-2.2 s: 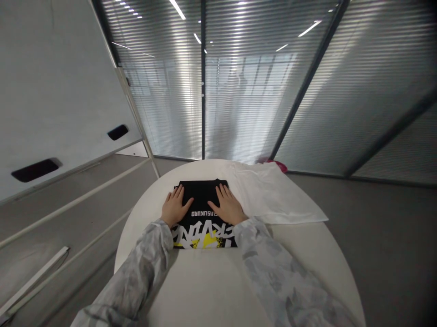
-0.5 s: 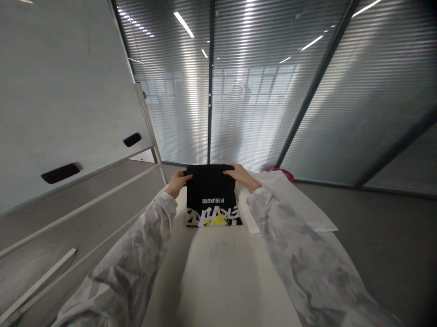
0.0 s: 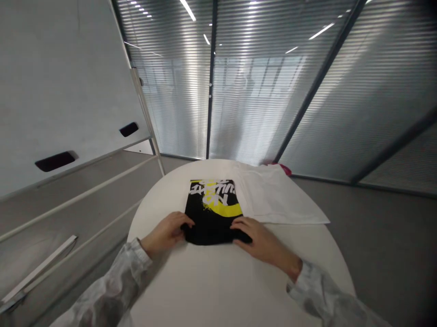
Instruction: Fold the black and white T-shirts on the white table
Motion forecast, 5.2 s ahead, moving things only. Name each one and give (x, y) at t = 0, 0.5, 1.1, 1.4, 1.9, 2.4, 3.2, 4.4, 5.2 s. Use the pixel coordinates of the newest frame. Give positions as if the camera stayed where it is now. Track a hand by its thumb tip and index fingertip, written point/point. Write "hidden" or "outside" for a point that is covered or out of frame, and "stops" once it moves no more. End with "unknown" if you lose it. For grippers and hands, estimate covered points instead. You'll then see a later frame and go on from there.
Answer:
black T-shirt with white and yellow print: (213, 211) (212, 215) (214, 214) (214, 217) (216, 223) (214, 225) (213, 225) (215, 233) (234, 243)
left hand: (183, 232)/(193, 223) (192, 237)/(194, 238) (200, 251)/(202, 242) (200, 249)/(206, 250) (209, 233)/(210, 225) (194, 234)/(190, 215) (185, 231)/(182, 238) (193, 262)/(192, 225) (199, 232)/(195, 235)
right hand: (239, 235)/(231, 225) (237, 237)/(234, 238) (235, 246)/(232, 240) (239, 244)/(239, 244) (234, 231)/(229, 227) (227, 239)/(228, 214) (226, 239)/(227, 215) (236, 265)/(230, 230) (273, 224)/(271, 217)

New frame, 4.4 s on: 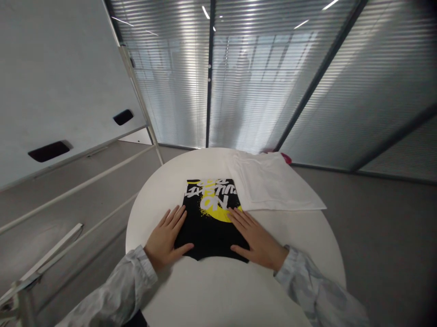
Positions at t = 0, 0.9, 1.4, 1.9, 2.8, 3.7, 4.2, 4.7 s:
black T-shirt with white and yellow print: (212, 219) (230, 228) (260, 192) (274, 176) (273, 174) (273, 179) stops
left hand: (191, 246)/(190, 212) (196, 218)/(192, 221) unknown
right hand: (232, 248)/(227, 216) (270, 210)/(268, 203) unknown

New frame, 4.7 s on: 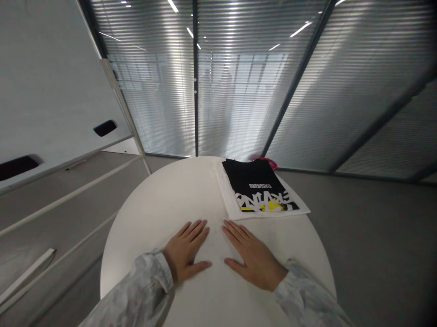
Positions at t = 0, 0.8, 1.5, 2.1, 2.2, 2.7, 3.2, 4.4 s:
right hand: (228, 260)/(222, 228) (228, 259)/(222, 229) (227, 259)/(221, 229) (228, 260)/(222, 229) (228, 260)/(222, 229) (237, 243)/(229, 226) (268, 184)/(271, 186) (268, 212)/(264, 213)

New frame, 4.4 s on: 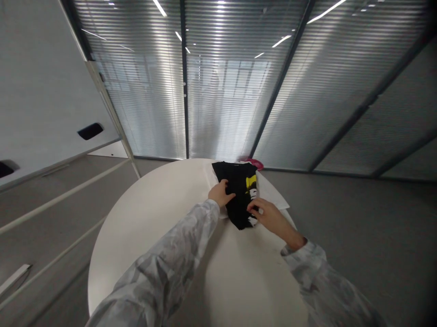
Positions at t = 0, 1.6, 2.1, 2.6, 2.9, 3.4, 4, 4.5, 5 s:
black T-shirt with white and yellow print: (239, 193) (253, 225) (217, 201) (166, 181) (162, 184) (158, 197) (160, 203) (158, 220) (131, 253)
white T-shirt: (269, 193) (269, 193) (269, 193) (269, 193) (269, 193) (269, 193) (269, 193) (238, 188) (216, 204)
left hand: (237, 194)/(233, 185) (246, 200)/(244, 191) (172, 152)/(173, 155) (131, 156)/(126, 159) (155, 195)/(151, 186) (151, 216)/(141, 221) (151, 222)/(152, 217) (145, 257)/(147, 245) (201, 204)/(198, 192)
right hand: (252, 209)/(249, 210) (272, 194)/(278, 191) (278, 166)/(277, 160) (206, 145)/(210, 139) (188, 187)/(189, 178) (186, 208)/(189, 210) (219, 193)/(220, 190) (232, 191)/(235, 193) (216, 231)/(218, 228)

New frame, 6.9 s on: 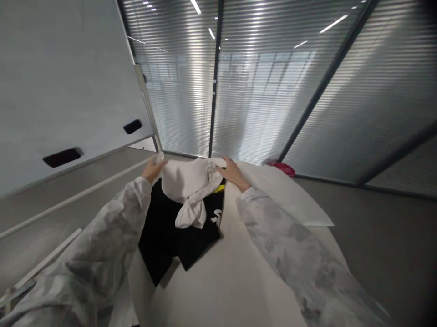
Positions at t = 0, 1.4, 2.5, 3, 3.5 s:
white T-shirt: (191, 184) (185, 196) stops
white T-shirt: (283, 193) (283, 193) (285, 202) (282, 211) (292, 227)
left hand: (168, 157)/(161, 159) (165, 236)/(171, 220) (219, 205)/(218, 194) (254, 203)/(247, 198) (272, 230)/(257, 238)
right hand: (218, 168)/(219, 158) (211, 218)/(205, 214) (268, 242)/(272, 247) (288, 202)/(291, 195) (314, 214)/(319, 213)

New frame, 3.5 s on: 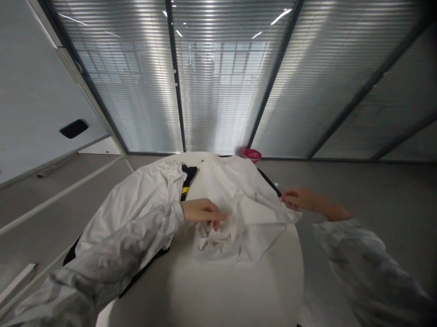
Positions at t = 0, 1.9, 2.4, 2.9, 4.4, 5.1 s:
white T-shirt: (239, 211) (143, 178) (155, 182) stops
mostly plain black T-shirt: (272, 184) (272, 184) (272, 184) (272, 184) (232, 190) (238, 207)
right hand: (267, 192)/(272, 190) (193, 136)/(193, 140) (165, 191)/(167, 185) (185, 199)/(184, 194) (239, 195)/(236, 193) (248, 189)/(246, 184)

